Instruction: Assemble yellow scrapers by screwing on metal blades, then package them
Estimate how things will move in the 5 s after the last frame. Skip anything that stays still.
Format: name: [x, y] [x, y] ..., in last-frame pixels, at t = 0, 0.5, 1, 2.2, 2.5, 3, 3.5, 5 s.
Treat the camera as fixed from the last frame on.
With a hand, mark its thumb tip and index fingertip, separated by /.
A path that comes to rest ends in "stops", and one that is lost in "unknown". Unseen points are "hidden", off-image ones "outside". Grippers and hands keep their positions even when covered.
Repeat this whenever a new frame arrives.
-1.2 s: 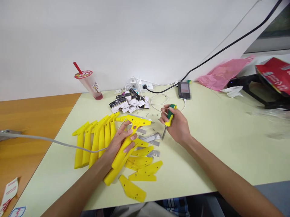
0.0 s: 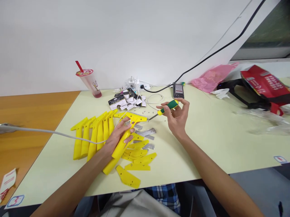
green and yellow screwdriver: [164, 110] [167, 109] [164, 110] [164, 111] [164, 111] [165, 112] [164, 114] [150, 111]
left hand: [132, 124]/[129, 119] [134, 125]/[130, 120] [135, 127]/[133, 122] [134, 126]/[133, 122] [134, 126]/[133, 121] [134, 126]/[134, 121] [135, 127]/[133, 122] [134, 126]/[131, 121]
right hand: [164, 107]/[174, 101] [170, 104]/[180, 101] [168, 107]/[178, 102] [166, 108]/[178, 103] [166, 108]/[178, 103] [165, 111]/[179, 104] [163, 114]/[178, 106] [149, 118]/[160, 95]

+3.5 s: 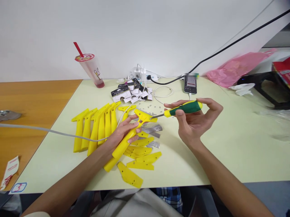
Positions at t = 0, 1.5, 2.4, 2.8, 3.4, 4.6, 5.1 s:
green and yellow screwdriver: [177, 111] [160, 106] stops
right hand: [175, 111]/[197, 102] [157, 115]/[177, 87] [155, 114]/[175, 93] [155, 115]/[174, 95] [159, 114]/[174, 91] stops

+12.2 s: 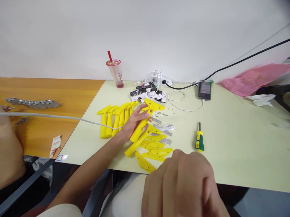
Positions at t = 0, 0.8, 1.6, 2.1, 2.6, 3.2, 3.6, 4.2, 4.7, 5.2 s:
yellow scraper with metal blade: [145, 118] [144, 116] [150, 122] [152, 125] [152, 126] [152, 128] [153, 128] [154, 129] [145, 120] [144, 120]
green and yellow screwdriver: [199, 139] [199, 139] [199, 139] [199, 139] [199, 139] [199, 139] [199, 139] [199, 139] [199, 139] [203, 146]
small metal screw: hidden hidden [175, 104] [162, 114] [160, 115] [161, 115] [161, 116] [163, 116] hidden hidden
left hand: [150, 115]/[147, 106] [149, 113]/[145, 105] [155, 119]/[151, 111] [158, 122]/[156, 115] [160, 124]/[158, 116] [160, 125]/[158, 117] [161, 124]/[158, 117] [162, 126]/[159, 119] [148, 115]/[147, 108] [146, 117]/[145, 107]
right hand: [185, 168]/[179, 191] [159, 121]/[158, 125] [178, 105]/[177, 104] [166, 113]/[162, 114] [163, 114]/[161, 115] [162, 115]/[161, 115] [162, 114]/[164, 112] [161, 117]/[165, 113] [201, 126]/[186, 120] [201, 140]/[188, 137]

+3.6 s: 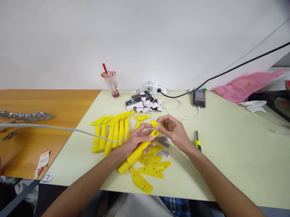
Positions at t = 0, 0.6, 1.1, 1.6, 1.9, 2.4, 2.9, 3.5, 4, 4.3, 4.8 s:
yellow scraper with metal blade: [147, 140] [148, 142] [140, 132] [139, 132] [140, 131] stops
green and yellow screwdriver: [198, 144] [198, 144] [198, 144] [195, 155] [194, 139] [148, 100] [151, 100] [152, 99] [152, 99] stops
left hand: [155, 137]/[153, 129] [156, 139]/[154, 130] [143, 127]/[141, 118] [140, 129]/[139, 118] [144, 127]/[143, 118] [144, 126]/[143, 120] [145, 125]/[142, 120] [146, 126]/[143, 120] stops
right hand: [156, 126]/[158, 123] [155, 130]/[160, 124] [197, 136]/[182, 130] [199, 152]/[186, 148] [196, 136]/[187, 130] [150, 107]/[144, 89] [152, 108]/[144, 92] [149, 108]/[145, 91] [150, 107]/[146, 91] [150, 108]/[147, 91] [153, 110]/[137, 94]

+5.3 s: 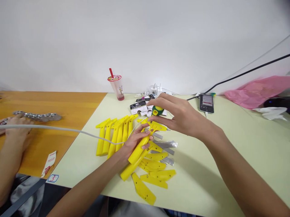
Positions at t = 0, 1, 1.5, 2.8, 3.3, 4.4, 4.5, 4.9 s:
green and yellow screwdriver: [156, 112] [159, 111] [159, 109] [160, 110] stops
right hand: [151, 118]/[147, 109] [155, 116]/[148, 106] [156, 116]/[147, 104] [157, 114]/[150, 104] [156, 114]/[152, 106] [161, 116]/[153, 105] [161, 115]/[152, 105] [160, 116]/[151, 103]

